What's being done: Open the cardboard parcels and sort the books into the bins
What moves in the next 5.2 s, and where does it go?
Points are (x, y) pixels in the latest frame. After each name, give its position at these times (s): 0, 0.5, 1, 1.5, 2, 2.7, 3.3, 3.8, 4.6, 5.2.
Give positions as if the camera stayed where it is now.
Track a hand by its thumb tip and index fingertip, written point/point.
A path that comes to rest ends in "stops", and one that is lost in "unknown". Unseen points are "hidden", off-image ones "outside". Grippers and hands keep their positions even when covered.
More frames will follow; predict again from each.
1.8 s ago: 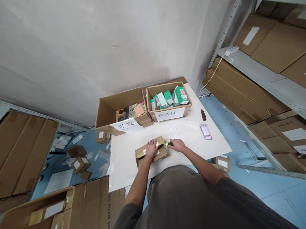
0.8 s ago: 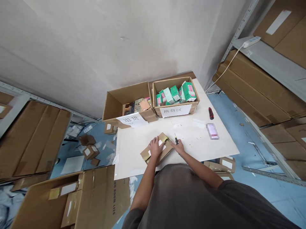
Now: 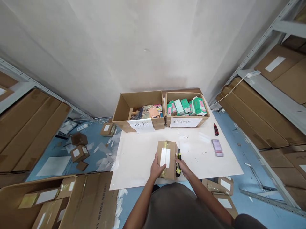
small taped cardboard parcel: (167, 160) (148, 159) (147, 155) (151, 154) (150, 154) (149, 155) (150, 154) (149, 155) (140, 156) (138, 155)
black and yellow utility knife: (178, 163) (162, 165) (158, 163) (155, 148) (151, 146) (150, 151) (154, 173) (166, 161) (159, 149) (158, 151)
left hand: (164, 164)/(155, 153) (140, 162)/(142, 160) unknown
right hand: (174, 159)/(172, 157) (159, 160)/(159, 158) (156, 160)/(155, 156) (154, 153)/(156, 143) (150, 149)/(151, 141) (149, 158)/(151, 147) (155, 180)/(154, 169) (158, 164)/(168, 156) (154, 156)/(159, 145) (155, 154)/(159, 150)

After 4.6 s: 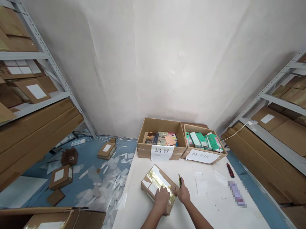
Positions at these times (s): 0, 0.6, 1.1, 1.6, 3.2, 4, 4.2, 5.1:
small taped cardboard parcel: (160, 188) (158, 186) (159, 185) (159, 185) (161, 186) (165, 191) (163, 193) (160, 192)
black and yellow utility knife: (180, 182) (182, 184) (184, 207) (181, 210) hidden (184, 205) (185, 201) (185, 199)
left hand: (172, 218)/(172, 192) (167, 211)/(169, 191) (167, 210)/(170, 189) (167, 209)/(169, 190) (171, 189)/(168, 175) (158, 220)/(169, 198) (160, 219)/(169, 198) (164, 201)/(169, 189)
right hand: (176, 191)/(180, 176) (179, 188)/(182, 182) (180, 203)/(183, 211) (179, 208)/(184, 217) unknown

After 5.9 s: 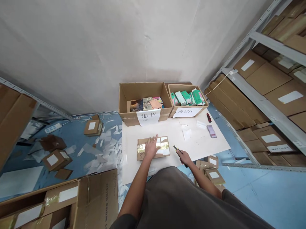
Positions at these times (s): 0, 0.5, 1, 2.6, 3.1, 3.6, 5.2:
small taped cardboard parcel: (153, 148) (153, 148) (153, 149) (153, 150) (147, 150) (151, 149) (146, 151)
black and yellow utility knife: (180, 155) (174, 149) (173, 148) (187, 141) stops
left hand: (160, 147)/(157, 137) (159, 145)/(158, 138) (160, 145)/(158, 138) (157, 145)/(155, 139) (134, 152)/(130, 145) (142, 151)/(139, 143) (152, 165)/(143, 152)
right hand: (177, 150)/(178, 156) (173, 150)/(173, 148) (174, 150)/(175, 148) unknown

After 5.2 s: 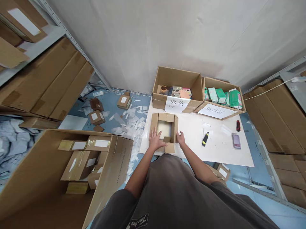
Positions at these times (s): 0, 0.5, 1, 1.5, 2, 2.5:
small taped cardboard parcel: (164, 132) (166, 130) (166, 130) (165, 130) (162, 127) (160, 126)
yellow book with blue spine: (164, 130) (163, 132) (163, 136) (161, 133) (195, 130) (188, 135)
translucent white wrapping sleeve: (164, 130) (162, 130) (163, 134) (161, 132) (198, 128) (190, 133)
left hand: (167, 145)/(162, 132) (166, 143)/(160, 133) (167, 143)/(158, 132) (165, 142)/(155, 130) (157, 138)/(156, 138) (152, 144)/(148, 133)

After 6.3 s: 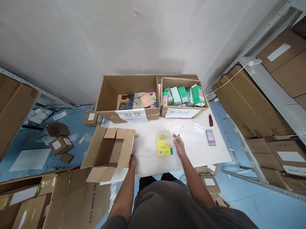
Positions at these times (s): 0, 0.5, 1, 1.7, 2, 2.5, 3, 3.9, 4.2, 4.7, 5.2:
yellow book with blue spine: (164, 146) (164, 146) (165, 145) (168, 137) (163, 137) (153, 133) (147, 140) (154, 146) (166, 143) (180, 144) (170, 148)
translucent white wrapping sleeve: (176, 134) (182, 134) (182, 138) stops
right hand: (173, 141)/(172, 141) (179, 145)/(178, 142) unknown

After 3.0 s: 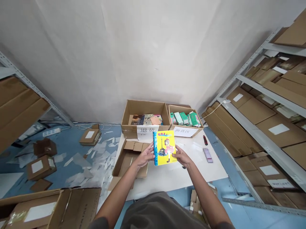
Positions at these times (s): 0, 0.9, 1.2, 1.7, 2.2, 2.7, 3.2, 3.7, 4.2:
yellow book with blue spine: (165, 148) (170, 154) (178, 152) (189, 154) (180, 158) (162, 141) (156, 118) (153, 122) (153, 122)
left hand: (156, 157)/(154, 140) (163, 163)/(161, 147) (181, 163)/(176, 152) (205, 170)/(193, 152) (191, 175)/(180, 154) (160, 146)/(155, 135) (150, 118)/(147, 113) (158, 133)/(158, 129) (158, 169)/(154, 162)
right hand: (173, 156)/(171, 146) (185, 168)/(181, 151) (196, 169)/(192, 153) (209, 171)/(209, 154) (210, 173)/(200, 156) (178, 146)/(174, 134) (163, 119)/(163, 113) (177, 140)/(177, 136) (190, 162)/(190, 155)

